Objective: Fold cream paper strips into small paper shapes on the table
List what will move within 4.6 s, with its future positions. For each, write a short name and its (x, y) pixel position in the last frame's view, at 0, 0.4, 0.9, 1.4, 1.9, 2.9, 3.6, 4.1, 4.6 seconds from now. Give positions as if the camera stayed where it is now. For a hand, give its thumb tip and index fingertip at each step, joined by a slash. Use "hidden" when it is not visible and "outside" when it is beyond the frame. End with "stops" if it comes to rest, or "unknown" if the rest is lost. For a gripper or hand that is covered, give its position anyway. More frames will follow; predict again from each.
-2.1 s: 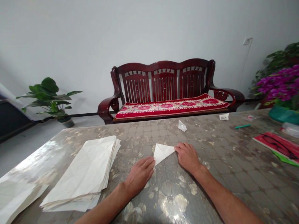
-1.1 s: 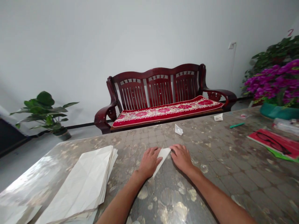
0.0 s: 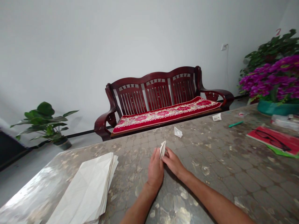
folded cream paper: (163, 150) (162, 153) (163, 161) (167, 158) (170, 155) (171, 155) (164, 161) (164, 163) (161, 163)
left hand: (159, 158)/(160, 148) (158, 156)/(161, 148) (157, 156)/(160, 152) (161, 156)/(162, 154) (167, 157)/(166, 156) (169, 157)/(163, 148) (154, 159)/(160, 156) (158, 165)/(161, 160) (153, 165)/(156, 164)
right hand: (163, 157)/(160, 146) (166, 154)/(162, 153) (169, 154)/(163, 148) (168, 153)/(166, 149) (169, 152)/(170, 154) (169, 153)/(168, 154) (171, 156)/(165, 154) (171, 161)/(166, 161) (169, 166)/(164, 167)

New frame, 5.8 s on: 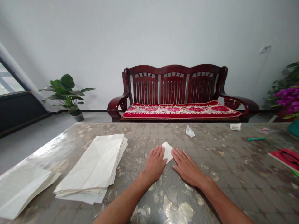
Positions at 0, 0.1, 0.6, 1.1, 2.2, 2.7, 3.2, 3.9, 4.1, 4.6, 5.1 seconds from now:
left hand: (165, 159)/(165, 149) (164, 159)/(165, 149) (164, 158)/(165, 148) (165, 159)/(165, 148) (157, 151)/(161, 145) (155, 155)/(160, 150) (158, 151)/(160, 151) (156, 150)/(156, 150) (156, 151)/(157, 148) (155, 148)/(155, 151) (155, 147)/(154, 150)
right hand: (173, 166)/(170, 152) (173, 165)/(171, 152) (167, 155)/(163, 147) (165, 145)/(164, 137) (172, 153)/(167, 148) (170, 157)/(167, 153) (170, 154)/(169, 155) (173, 150)/(174, 153) (173, 150)/(173, 153) (174, 149)/(175, 152) (174, 148)/(176, 150)

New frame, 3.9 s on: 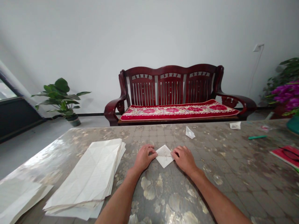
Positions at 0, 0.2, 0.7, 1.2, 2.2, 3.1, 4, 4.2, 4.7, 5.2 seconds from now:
folded cream paper: (164, 156) (165, 156) (165, 155) (165, 155) (165, 155) (167, 156) (169, 156) (168, 157) (169, 162) (167, 149)
left hand: (156, 154)/(156, 154) (155, 155)/(157, 152) (155, 152)/(155, 155) (155, 151)/(154, 154) (154, 152)/(159, 147) (163, 163)/(167, 153) (164, 151)/(167, 147) (163, 153)/(166, 148) (163, 161)/(160, 158) (165, 152)/(162, 150)
right hand: (173, 153)/(174, 157) (174, 153)/(174, 156) (175, 152)/(176, 155) (175, 151)/(176, 153) (176, 150)/(177, 152) (170, 161)/(167, 150) (175, 156)/(172, 146) (175, 156)/(172, 146) (179, 151)/(175, 145) (172, 153)/(172, 154)

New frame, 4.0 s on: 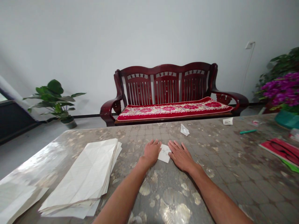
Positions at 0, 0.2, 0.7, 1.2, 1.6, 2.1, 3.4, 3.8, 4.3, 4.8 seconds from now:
folded cream paper: (164, 154) (163, 155) (164, 159) (162, 147) (162, 153) stops
left hand: (160, 149)/(162, 145) (159, 151)/(162, 146) (158, 158)/(156, 156) (160, 150)/(156, 148) (157, 156)/(161, 156) (156, 156)/(157, 159) (153, 155)/(152, 155) (155, 158)/(164, 151) (157, 156)/(162, 150) (162, 160)/(163, 148)
right hand: (170, 153)/(167, 144) (170, 153)/(168, 144) (174, 148)/(170, 143) (167, 150)/(167, 151) (168, 152)/(167, 155) (168, 152)/(168, 155) (170, 150)/(173, 151) (167, 154)/(164, 154) (166, 158)/(166, 147) (160, 165)/(161, 151)

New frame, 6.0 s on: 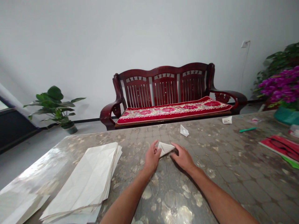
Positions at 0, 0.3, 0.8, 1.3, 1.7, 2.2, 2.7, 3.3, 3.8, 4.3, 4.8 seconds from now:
folded cream paper: (164, 149) (164, 150) (164, 150) (165, 147) (163, 149) (163, 150) (163, 153) (163, 151) (162, 154) (163, 151) (164, 157)
left hand: (161, 149)/(158, 141) (161, 148)/(157, 142) (162, 149)/(159, 143) (163, 152)/(157, 141) (166, 154)/(159, 140) (165, 157)/(159, 140) (166, 157)/(158, 140) (162, 151)/(161, 141) (158, 146)/(161, 151) (166, 152)/(163, 142) (158, 155)/(164, 149)
right hand: (172, 154)/(170, 143) (168, 152)/(167, 141) (170, 151)/(170, 139) (169, 151)/(168, 139) (167, 153)/(161, 143) (167, 154)/(161, 143) (168, 156)/(160, 143) (167, 152)/(162, 143) (165, 153)/(160, 143) (167, 152)/(163, 147) (170, 154)/(166, 152)

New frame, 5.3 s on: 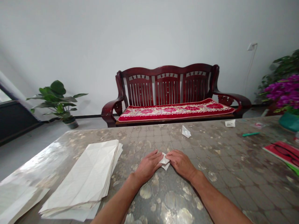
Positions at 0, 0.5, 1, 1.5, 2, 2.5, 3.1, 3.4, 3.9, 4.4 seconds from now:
left hand: (162, 164)/(166, 157) (160, 170)/(165, 159) (157, 180)/(165, 168) (157, 166)/(161, 161) (157, 159)/(157, 161) (154, 156)/(153, 159) (153, 158)/(160, 150) (154, 159)/(161, 151) (155, 158)/(161, 151) (156, 159)/(161, 154)
right hand: (168, 160)/(164, 160) (166, 162)/(161, 157) (166, 155)/(162, 151) (167, 163)/(164, 162) (165, 157)/(166, 159) (166, 153)/(168, 156) (165, 153)/(167, 154) (167, 152)/(168, 154) (166, 153)/(169, 153) (174, 151)/(171, 150)

